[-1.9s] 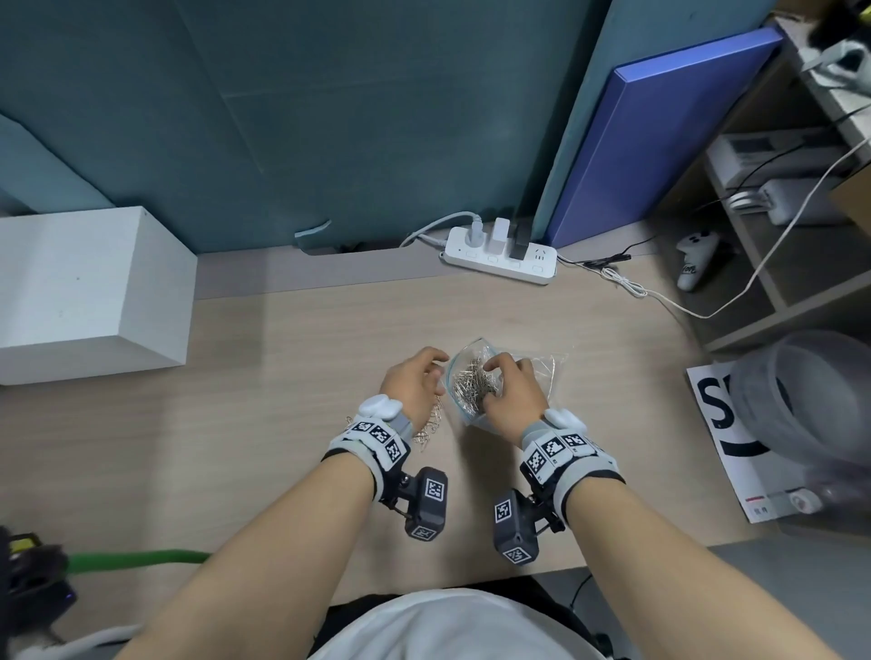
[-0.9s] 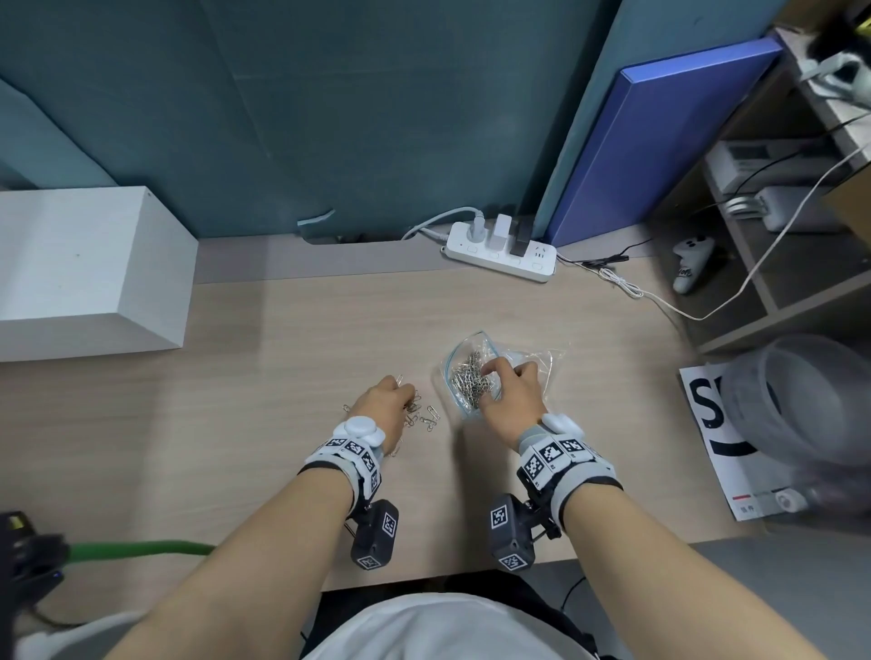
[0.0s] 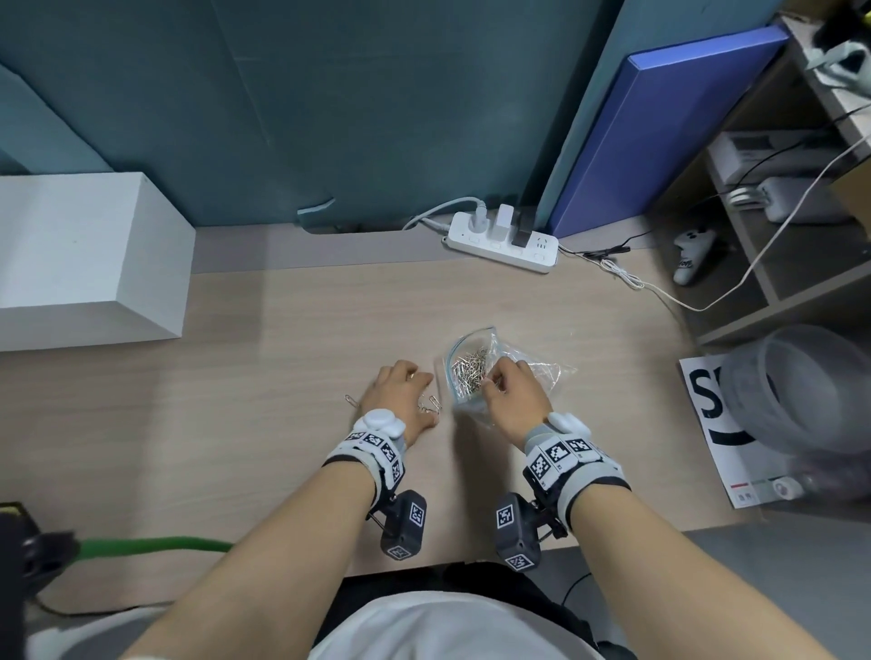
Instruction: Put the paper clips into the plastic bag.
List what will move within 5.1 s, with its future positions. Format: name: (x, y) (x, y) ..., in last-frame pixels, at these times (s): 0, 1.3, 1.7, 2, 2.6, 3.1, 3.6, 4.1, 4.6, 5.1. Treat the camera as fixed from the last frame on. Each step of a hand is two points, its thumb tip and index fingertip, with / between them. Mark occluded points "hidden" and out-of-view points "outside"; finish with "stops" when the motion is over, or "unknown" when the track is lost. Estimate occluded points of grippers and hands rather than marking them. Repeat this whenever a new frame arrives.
bunch of silver paper clips: (429, 403) (472, 374) (451, 391) (435, 403) (405, 427) (412, 418) (404, 419) (396, 420) (394, 425) (391, 430)
left hand: (435, 419)/(429, 380) (453, 384)/(468, 372) (431, 419)/(443, 402) (425, 429)/(462, 408) (398, 435)/(408, 414) (400, 423)/(404, 417) (412, 412)/(417, 410) (395, 434)/(401, 415) (399, 413)/(409, 412) (388, 393)/(399, 381)
right hand: (487, 382)/(489, 384) (505, 385)/(496, 377) (505, 390)/(499, 374) (513, 385)/(506, 368) (502, 388)/(491, 372) (492, 394)/(481, 378) (491, 390)/(483, 378) (490, 390)/(478, 376) (489, 392)/(478, 377) (484, 382)/(475, 381)

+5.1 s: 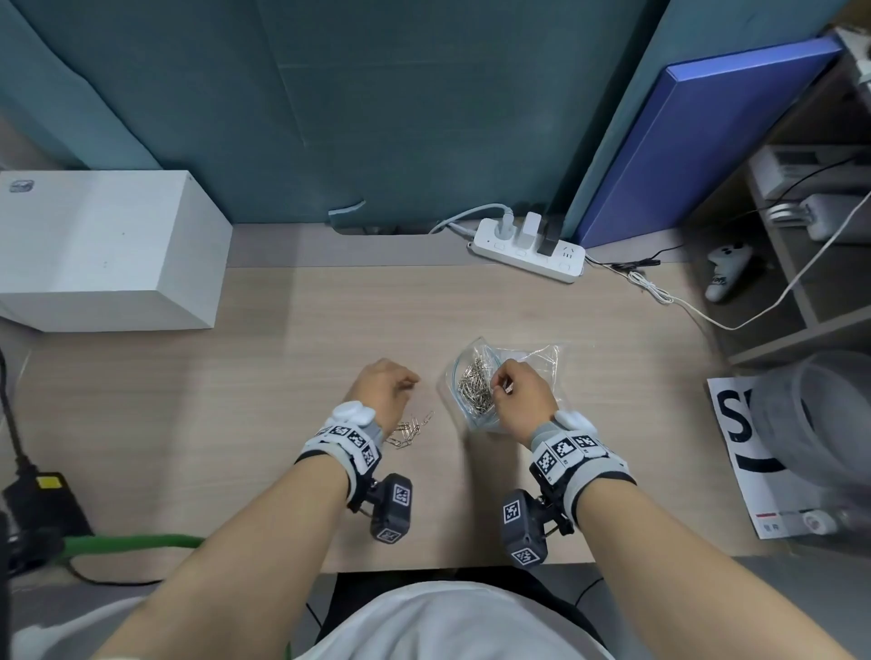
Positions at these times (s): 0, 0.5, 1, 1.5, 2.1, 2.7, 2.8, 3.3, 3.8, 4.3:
bunch of silver paper clips: (407, 431) (401, 430) (413, 431) (414, 432) (424, 420) (439, 388) (454, 379) (432, 406) (412, 431) (410, 439)
left hand: (406, 394)/(417, 383) (394, 445)/(398, 416) (398, 428)/(410, 425) (422, 404)/(428, 386) (407, 425)/(419, 419) (433, 395)/(442, 392) (451, 385)/(453, 378) (443, 420)/(433, 405) (403, 418)/(421, 404) (410, 416)/(413, 416)

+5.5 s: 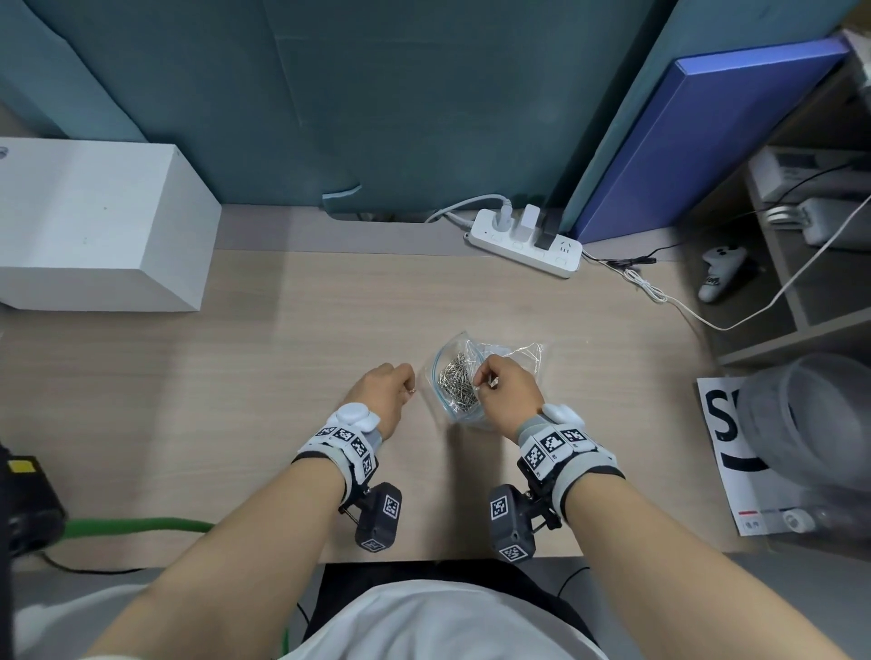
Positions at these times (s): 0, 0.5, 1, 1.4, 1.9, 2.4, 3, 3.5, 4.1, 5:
clear plastic zip bag: (474, 376) (471, 376) (461, 382) (466, 391) (465, 394) (460, 387) (453, 384) stops
bunch of silver paper clips: hidden (378, 423) (393, 404) (414, 417) (386, 391) (404, 386) (427, 379) (383, 401) (380, 402) (439, 386)
left hand: (402, 396)/(410, 391) (375, 400)/(383, 384) (386, 417)/(391, 411) (424, 436)/(422, 410) (392, 404)/(390, 377) (371, 397)/(375, 397) (416, 381)/(420, 372) (374, 408)/(379, 402) (382, 407)/(378, 401) (382, 390)/(388, 382)
right hand: (490, 389)/(476, 388) (483, 387)/(469, 386) (481, 396)/(464, 394) (489, 404)/(473, 404) (492, 400)/(478, 400) (478, 392)/(466, 391) (470, 389)/(457, 387) stops

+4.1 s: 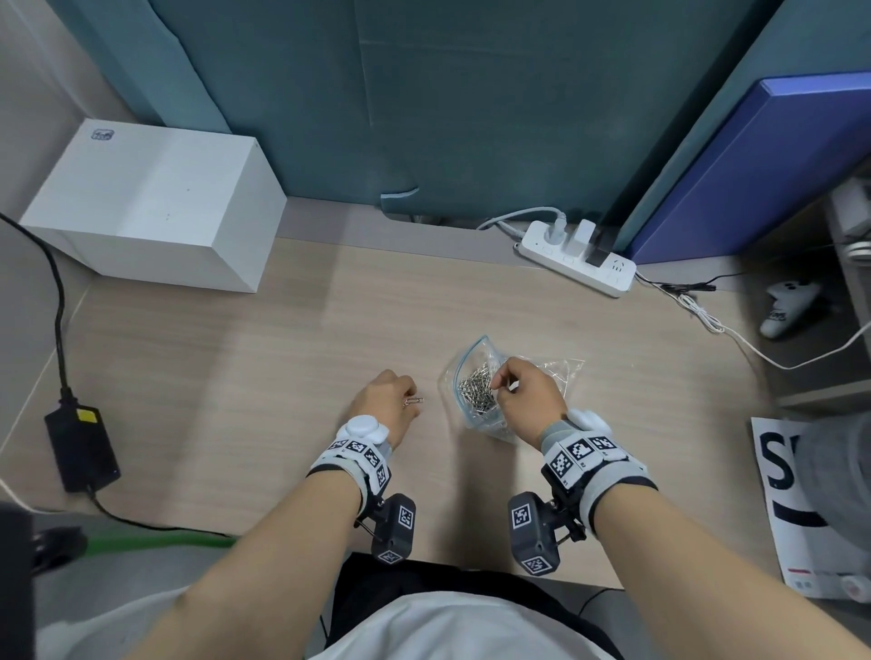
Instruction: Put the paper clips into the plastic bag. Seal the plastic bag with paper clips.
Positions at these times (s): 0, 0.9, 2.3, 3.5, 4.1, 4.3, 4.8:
clear plastic zip bag: (491, 386) (492, 388) (494, 396) (506, 356) (510, 313) (505, 304) (483, 305)
bunch of silver paper clips: (415, 400) (477, 391) (481, 400) (501, 386) (497, 363) (489, 358) (469, 367)
left hand: (416, 406)/(413, 399) (419, 389)/(425, 381) (454, 395)/(473, 379) (440, 330)/(445, 332) (442, 280)/(438, 276) (446, 266)/(436, 261) (460, 262)/(465, 216)
right hand: (510, 395)/(494, 391) (511, 397)/(496, 394) (512, 407)/(499, 402) (584, 366)/(570, 371) (605, 296)/(607, 296) (602, 291)/(605, 293) (574, 274)/(589, 236)

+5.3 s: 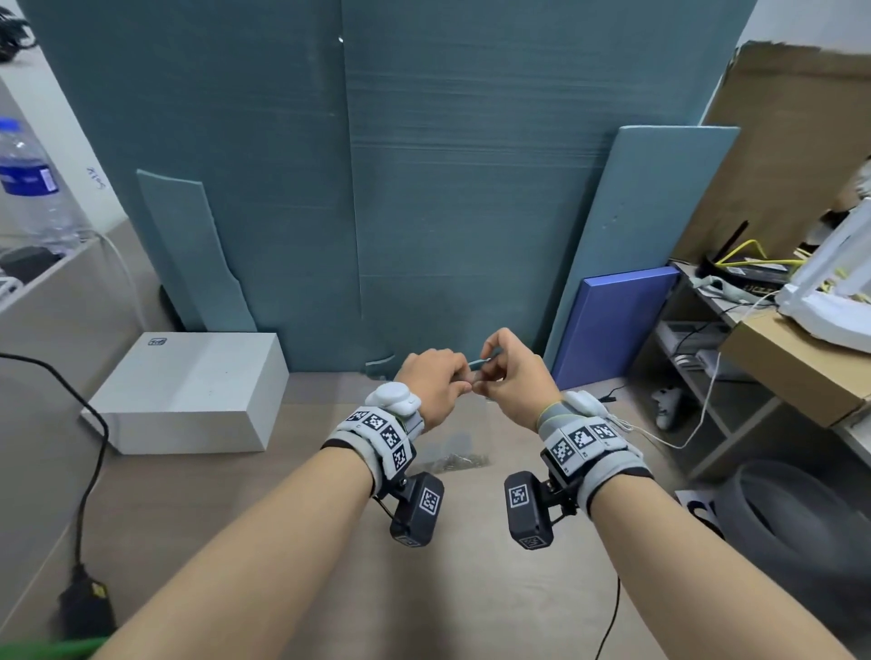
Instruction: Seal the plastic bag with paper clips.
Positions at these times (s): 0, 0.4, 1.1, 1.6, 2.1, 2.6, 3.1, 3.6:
clear plastic zip bag: (456, 425) (460, 413) (463, 424) (460, 430) (461, 424) (457, 451) (457, 433) (457, 433)
bunch of silver paper clips: (456, 463) (458, 440) (463, 453) (459, 462) (459, 451) (449, 478) (457, 479) (457, 479)
left hand: (468, 381)/(461, 382) (454, 381)/(450, 383) (453, 388)/(449, 386) (459, 389)/(453, 387) (450, 389)/(442, 387) (435, 418)/(423, 419) (429, 428)/(414, 403) (424, 469)/(420, 468)
right hand: (474, 388)/(487, 361) (487, 382)/(495, 361) (474, 386)/(484, 388) (471, 393)/(475, 396) (486, 394)/(482, 401) (499, 426)/(512, 428) (506, 448)/(514, 428) (506, 472)/(498, 465)

